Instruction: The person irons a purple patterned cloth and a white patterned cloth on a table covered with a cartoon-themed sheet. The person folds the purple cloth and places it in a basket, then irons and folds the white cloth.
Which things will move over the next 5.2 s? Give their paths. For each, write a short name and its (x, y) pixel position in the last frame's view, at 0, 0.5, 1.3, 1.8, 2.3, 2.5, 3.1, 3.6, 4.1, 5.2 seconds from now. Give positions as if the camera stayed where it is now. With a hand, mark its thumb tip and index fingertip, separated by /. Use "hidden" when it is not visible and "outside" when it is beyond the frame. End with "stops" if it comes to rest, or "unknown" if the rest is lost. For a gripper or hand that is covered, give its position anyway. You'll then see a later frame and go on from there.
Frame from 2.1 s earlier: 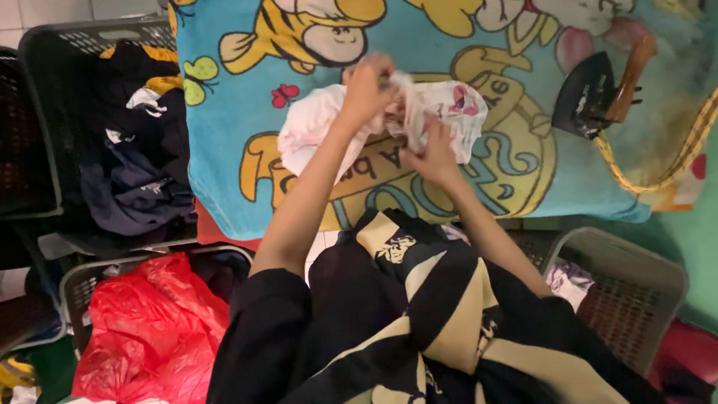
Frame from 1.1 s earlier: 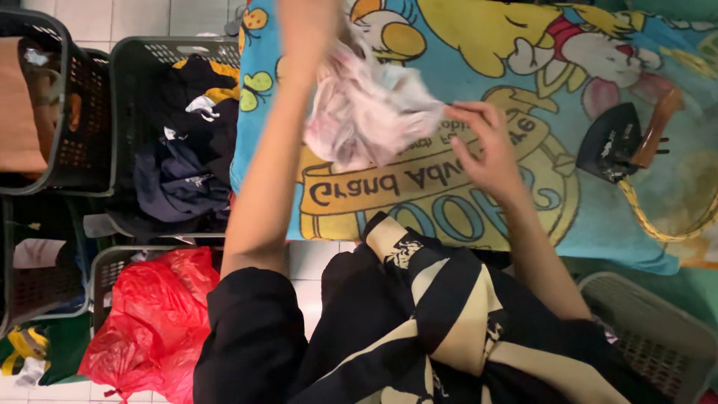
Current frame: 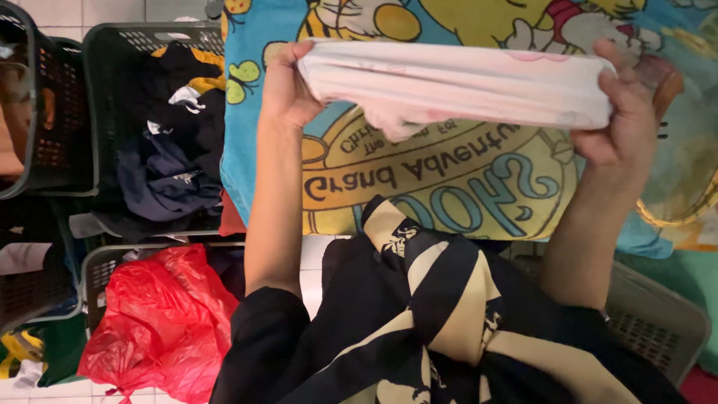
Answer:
white camisole with pink cartoon print: (449, 88) (485, 71) (423, 95) (368, 101) (446, 135) (446, 133) (434, 139) (431, 147) (492, 177) (439, 130)
left hand: (306, 42)/(330, 37) (369, 57)/outside (408, 75)/(417, 29) (428, 96)/(422, 82) (505, 183)/(513, 158) (505, 192)/(514, 167) (486, 159)/(491, 138) (382, 175)/(376, 159) (409, 168)/(401, 138) (405, 92)/(409, 83)
right hand: (602, 77)/(598, 51) (687, 92)/(664, 81) (432, 116)/(431, 103) (417, 143)/(418, 126) (408, 122)/(398, 106) (417, 125)/(404, 108) (406, 136)/(387, 120) (528, 144)/(523, 122) (684, 159)/(697, 139) (464, 131)/(457, 108)

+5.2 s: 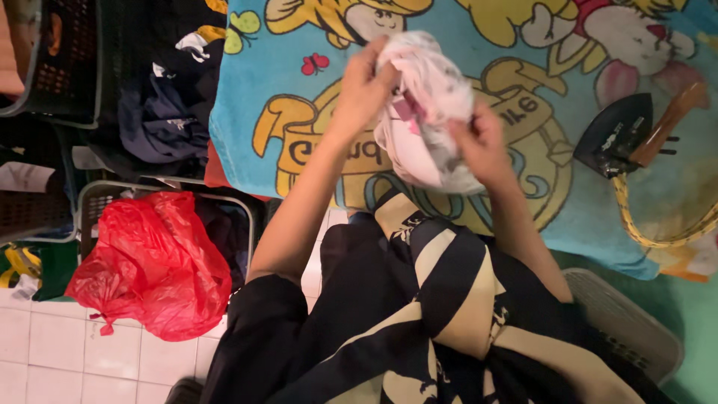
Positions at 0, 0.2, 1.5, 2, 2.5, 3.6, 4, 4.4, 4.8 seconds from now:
white camisole with pink cartoon print: (426, 112) (445, 117) (434, 135) (429, 139) (441, 157) (510, 112) (414, 15) outside (402, 52)
left hand: (396, 67)/(402, 58) (390, 77)/(379, 52) (359, 74)/(352, 46) (414, 88)/(391, 70) (424, 105)/(448, 101) (376, 98)/(405, 100) (318, 57)/(305, 43) outside (304, 68)/(305, 46)
right hand: (452, 117)/(449, 92) (507, 86)/(489, 80) (510, 153)/(524, 136) (478, 122)/(498, 126) (453, 164)/(475, 129) outside/(704, 34) (485, 62)/(494, 24) (504, 26)/(531, 6) (498, 56)/(506, 48)

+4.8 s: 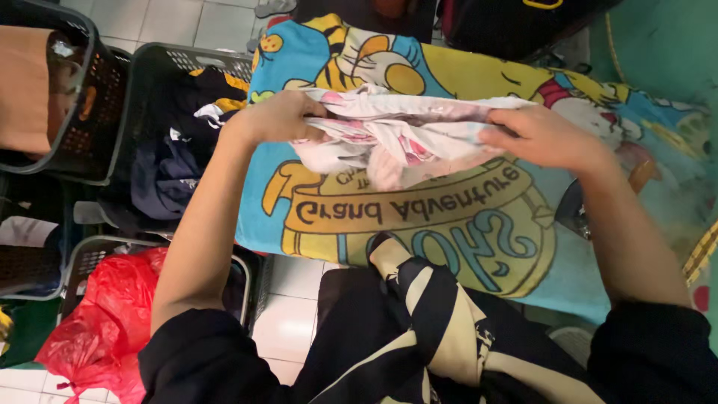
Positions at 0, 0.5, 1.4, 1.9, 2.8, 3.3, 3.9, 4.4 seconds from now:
white camisole with pink cartoon print: (404, 132) (429, 147) (410, 148) (438, 166) (408, 134) (393, 138) (424, 147) (455, 153)
left hand: (318, 142)/(319, 124) (400, 162)/(405, 134) (394, 94)/(383, 96) (411, 156)/(424, 129) (416, 131)/(415, 108) (397, 143)/(392, 115) (407, 167)/(403, 157) (359, 152)/(357, 137)
right hand: (485, 139)/(490, 133) (470, 122)/(470, 118) (463, 157)/(471, 163) (522, 111)/(525, 127) (463, 122)/(448, 141) (435, 144)/(429, 151) (475, 134)/(454, 127) (559, 119)/(543, 116)

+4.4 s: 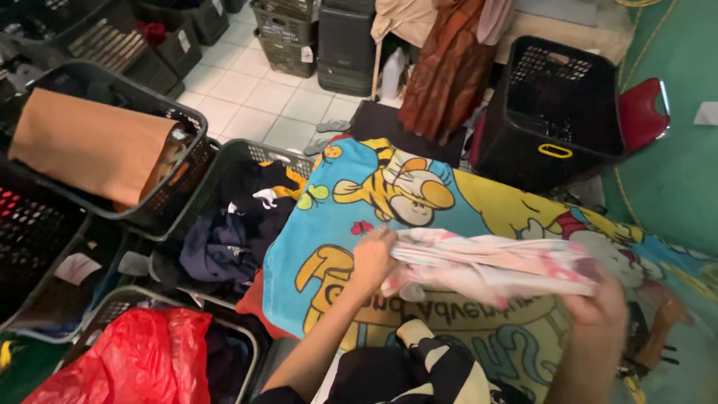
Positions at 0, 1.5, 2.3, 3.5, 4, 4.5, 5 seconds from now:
white camisole with pink cartoon print: (482, 267) (434, 292) (455, 248) (415, 249) (412, 243) (415, 250) (456, 268)
left hand: (395, 251)/(396, 238) (423, 318)/(422, 308) (460, 310)/(468, 286) (432, 216)/(413, 198) (403, 195)/(396, 168) (423, 191)/(413, 171) (401, 192)/(409, 189)
right hand: (581, 253)/(566, 248) (451, 349)/(465, 321) (467, 245)/(457, 234) (415, 274)/(434, 256) (473, 231)/(471, 239) (440, 268)/(428, 257) (533, 241)/(495, 240)

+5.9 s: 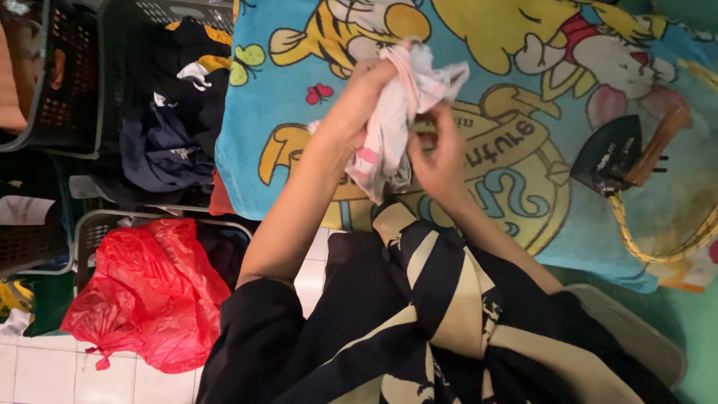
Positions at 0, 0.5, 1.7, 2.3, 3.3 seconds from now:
white camisole with pink cartoon print: (395, 112) (429, 126) (391, 73) (406, 52) (492, 151)
left hand: (399, 65)/(416, 75) (353, 76)/(335, 80) (377, 27)/(392, 9) (210, 29)/outside (357, 128)/(350, 87)
right hand: (416, 144)/(423, 120) (537, 99)/(507, 93) (471, 27)/(483, 24) (618, 11)/outside (566, 123)/(563, 115)

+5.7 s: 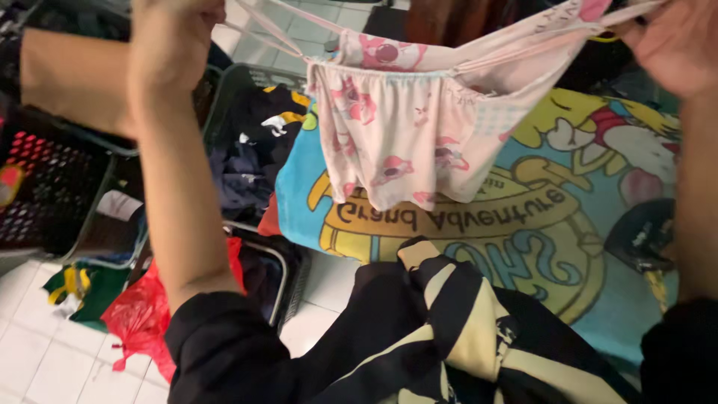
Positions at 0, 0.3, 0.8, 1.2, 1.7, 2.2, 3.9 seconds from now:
white camisole with pink cartoon print: (409, 123) (415, 105) (436, 89) (419, 107) (434, 115) (609, 176) (461, 238)
left hand: outside outside outside outside (277, 79)/(302, 43) (593, 360)/(679, 319) (391, 252)/(381, 245)
right hand: outside outside/(625, 12) (674, 2)/(634, 21) (650, 45)/(616, 59) (579, 91)/(556, 97) (517, 154)/(505, 152) (547, 226)/(557, 231)

